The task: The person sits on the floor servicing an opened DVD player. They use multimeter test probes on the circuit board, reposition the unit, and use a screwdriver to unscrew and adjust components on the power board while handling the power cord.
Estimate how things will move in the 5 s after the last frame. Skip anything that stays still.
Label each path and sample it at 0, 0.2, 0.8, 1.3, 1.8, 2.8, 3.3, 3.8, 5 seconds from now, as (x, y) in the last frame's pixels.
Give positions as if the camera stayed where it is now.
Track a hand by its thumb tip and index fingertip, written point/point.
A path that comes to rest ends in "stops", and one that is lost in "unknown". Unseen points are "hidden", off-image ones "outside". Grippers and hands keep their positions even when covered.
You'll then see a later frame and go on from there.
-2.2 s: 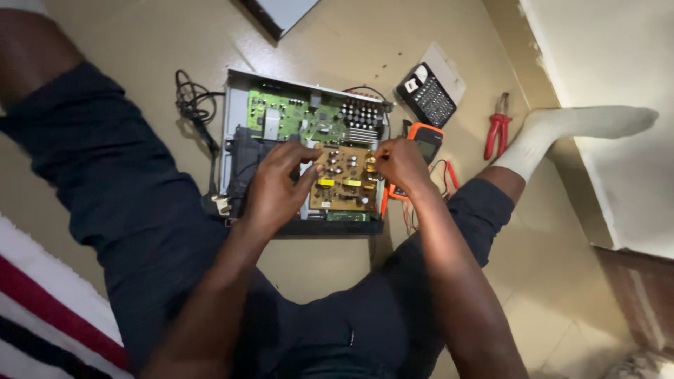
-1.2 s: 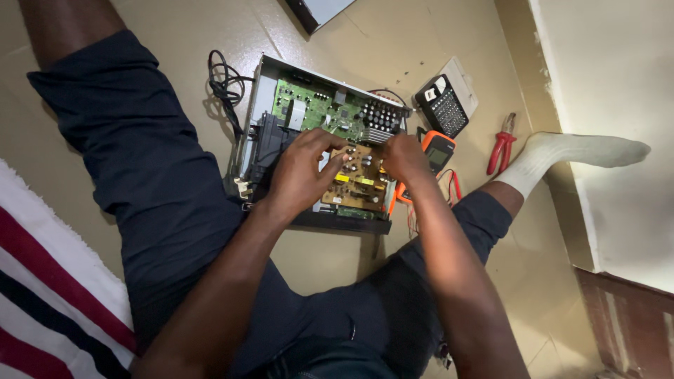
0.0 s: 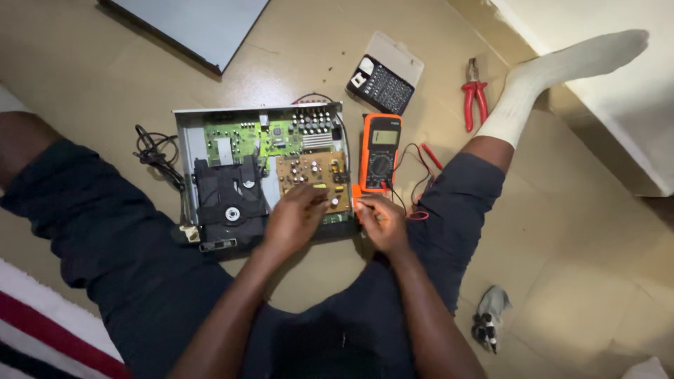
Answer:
opened DVD player: (268, 177) (268, 177) (268, 177) (268, 177) (268, 177) (251, 170) (257, 169) stops
black power cord with plug: (158, 156) (158, 156) (158, 156) (158, 156) (158, 156) (158, 156) (158, 156) (137, 139) (131, 127)
left hand: (323, 205)/(324, 194) (337, 170)/(340, 159) (326, 164)/(324, 154) (310, 145)/(329, 120) (319, 103)/(311, 95) (309, 88)/(292, 89) (163, 170)/(155, 164) (161, 159)/(150, 148) (65, 80)/(22, 50)
right hand: (362, 205)/(360, 199) (349, 202)/(349, 192) (327, 202)/(332, 175) (326, 195)/(330, 171) (327, 197)/(331, 174) (310, 169)/(310, 135) (329, 150)/(330, 129) (334, 171)/(337, 155) (368, 193)/(367, 182)

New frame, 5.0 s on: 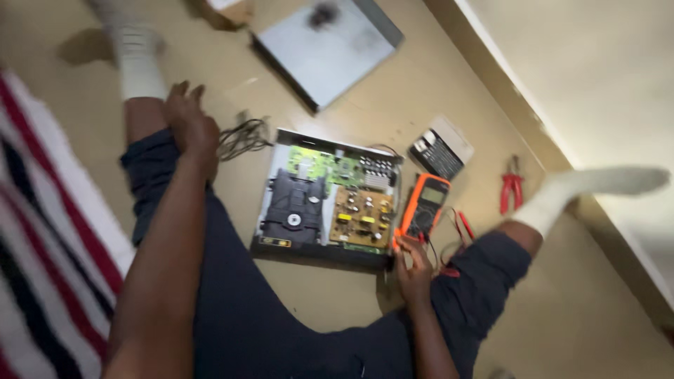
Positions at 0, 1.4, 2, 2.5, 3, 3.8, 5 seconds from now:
opened DVD player: (329, 198) (324, 196) (320, 194) (314, 194) (312, 194) (315, 196) (340, 188)
orange multimeter with test leads: (424, 207) (451, 192) (449, 197) (446, 197) (443, 196) (456, 180) (465, 178)
black power cord with plug: (240, 138) (281, 120) stops
left hand: (208, 94)/(192, 67) (273, 197)/(250, 177) (273, 199)/(248, 173) (269, 202)/(245, 176) (272, 201)/(246, 174) (273, 203)/(248, 177) (306, 183)/(280, 149)
right hand: (399, 250)/(400, 239) (425, 201)/(468, 172) (434, 206)/(444, 206) (433, 211)/(441, 208) (435, 211)/(442, 204) (428, 194)/(470, 178) (395, 243)/(399, 225)

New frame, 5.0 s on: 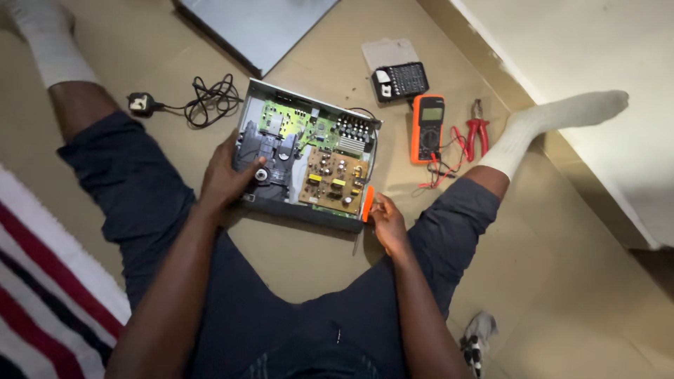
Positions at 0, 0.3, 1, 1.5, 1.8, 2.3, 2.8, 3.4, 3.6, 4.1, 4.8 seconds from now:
opened DVD player: (304, 158) (312, 157) (300, 157) (294, 150) (289, 149) (290, 159) (297, 160) (294, 153) (293, 147) (275, 126) (239, 116)
orange-handled screwdriver: (366, 211) (362, 221) (358, 224) (381, 201) (383, 185) (378, 177) stops
left hand: (266, 157)/(235, 126) (270, 146)/(241, 111) (235, 163)/(188, 151) (285, 187)/(220, 171) (279, 186)/(213, 175) (274, 186)/(218, 172) (275, 192)/(225, 181) (254, 175)/(254, 169) (265, 163)/(253, 153) (248, 146)/(242, 137) (143, 188)/(155, 150)
right hand: (372, 207)/(374, 189) (364, 224)/(367, 204) (353, 213)/(360, 204) (377, 182)/(395, 176) (374, 176)/(396, 162) (375, 185)/(380, 175) (382, 181)/(390, 171) (370, 189)/(372, 175) (369, 187)/(371, 174) (384, 181)/(388, 172) (574, 185)/(570, 179)

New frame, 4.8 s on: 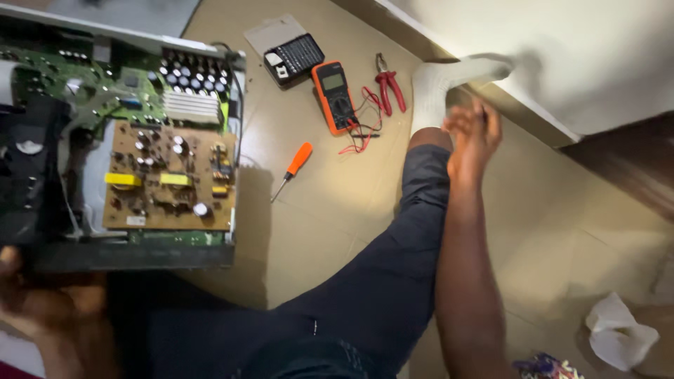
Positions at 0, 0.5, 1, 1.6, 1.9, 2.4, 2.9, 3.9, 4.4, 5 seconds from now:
opened DVD player: (105, 147) (213, 195) (244, 213) (155, 210) (166, 210) (175, 199) (179, 200) (190, 200) stops
black and white precision screwdriver: (444, 296) (444, 296) (444, 296) (444, 296) (444, 296) (444, 296) (445, 302) (478, 263) (477, 272) (498, 232)
grey cloth rag: (446, 275) (446, 275) (446, 275) (446, 275) (446, 275) (446, 275) (446, 275) (454, 259) (448, 265) (448, 265)
left hand: (19, 256)/(24, 213) (178, 245)/(166, 224) (183, 233)/(184, 225) (105, 238)/(103, 229) (111, 231)/(110, 215) (100, 220)/(107, 221) (100, 218)/(114, 216) (136, 210)/(122, 218) (122, 206)/(131, 219) (133, 206)/(126, 214)
right hand: (480, 108)/(477, 103) (343, 154)/(337, 148) (298, 182)/(297, 174) (286, 177)/(280, 171) (279, 177)/(268, 176) (422, 231)/(411, 216) (443, 309)/(461, 298) (469, 264)/(485, 258) (465, 271)/(479, 269) (486, 231)/(495, 226)

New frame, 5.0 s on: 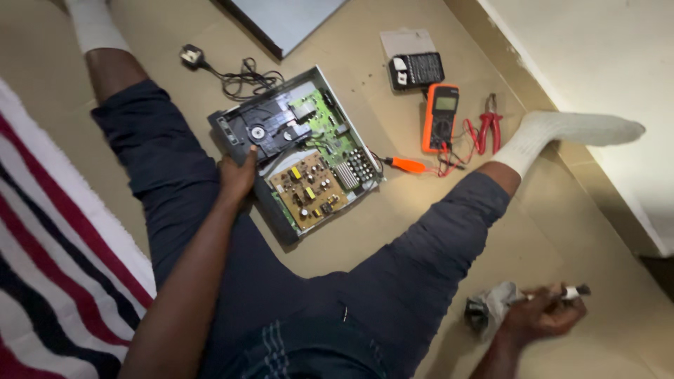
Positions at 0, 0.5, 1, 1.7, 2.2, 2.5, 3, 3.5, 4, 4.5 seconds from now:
opened DVD player: (298, 154) (289, 160) (282, 166) (278, 172) (257, 150) (225, 148) (285, 164) (304, 151) stops
black and white precision screwdriver: (563, 294) (377, 175) (375, 163) (385, 73) (376, 88) (370, 97) (362, 111) (417, 131) (439, 139) (442, 130)
left hand: (256, 143)/(244, 148) (233, 144)/(223, 137) (215, 142)/(186, 120) (206, 138)/(190, 134) (206, 131)/(200, 137) (194, 137)/(191, 145) (206, 144)/(205, 157) (271, 125)/(267, 118) (362, 96)/(360, 85) (355, 104)/(352, 109)
right hand: (549, 289)/(559, 288) (378, 169)/(371, 170) (369, 167)/(372, 165) (373, 76)/(378, 83) unknown

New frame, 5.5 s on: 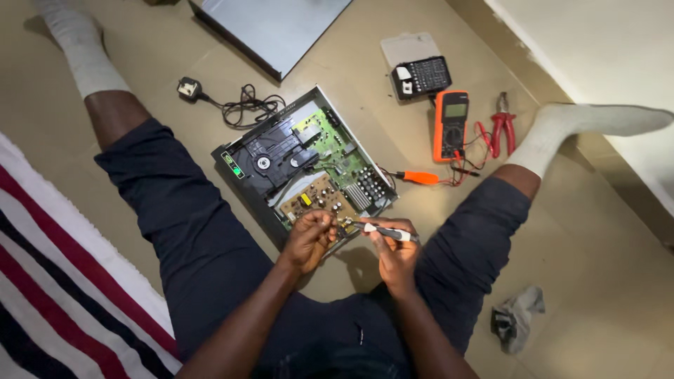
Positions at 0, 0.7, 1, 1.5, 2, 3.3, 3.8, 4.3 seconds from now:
black and white precision screwdriver: (385, 232) (371, 242) (375, 241) (376, 247) (376, 240) stops
left hand: (325, 218)/(329, 217) (323, 220)/(328, 221) (329, 221)/(333, 220) (332, 231)/(335, 227) (332, 229)/(336, 222) (325, 220)/(333, 213) stops
right hand: (374, 234)/(380, 225) (362, 241)/(369, 236) (366, 242)/(374, 236) (372, 246)/(376, 246) (374, 240)/(377, 238) (361, 243)/(367, 234) (376, 242)/(373, 233) (379, 238)/(381, 232)

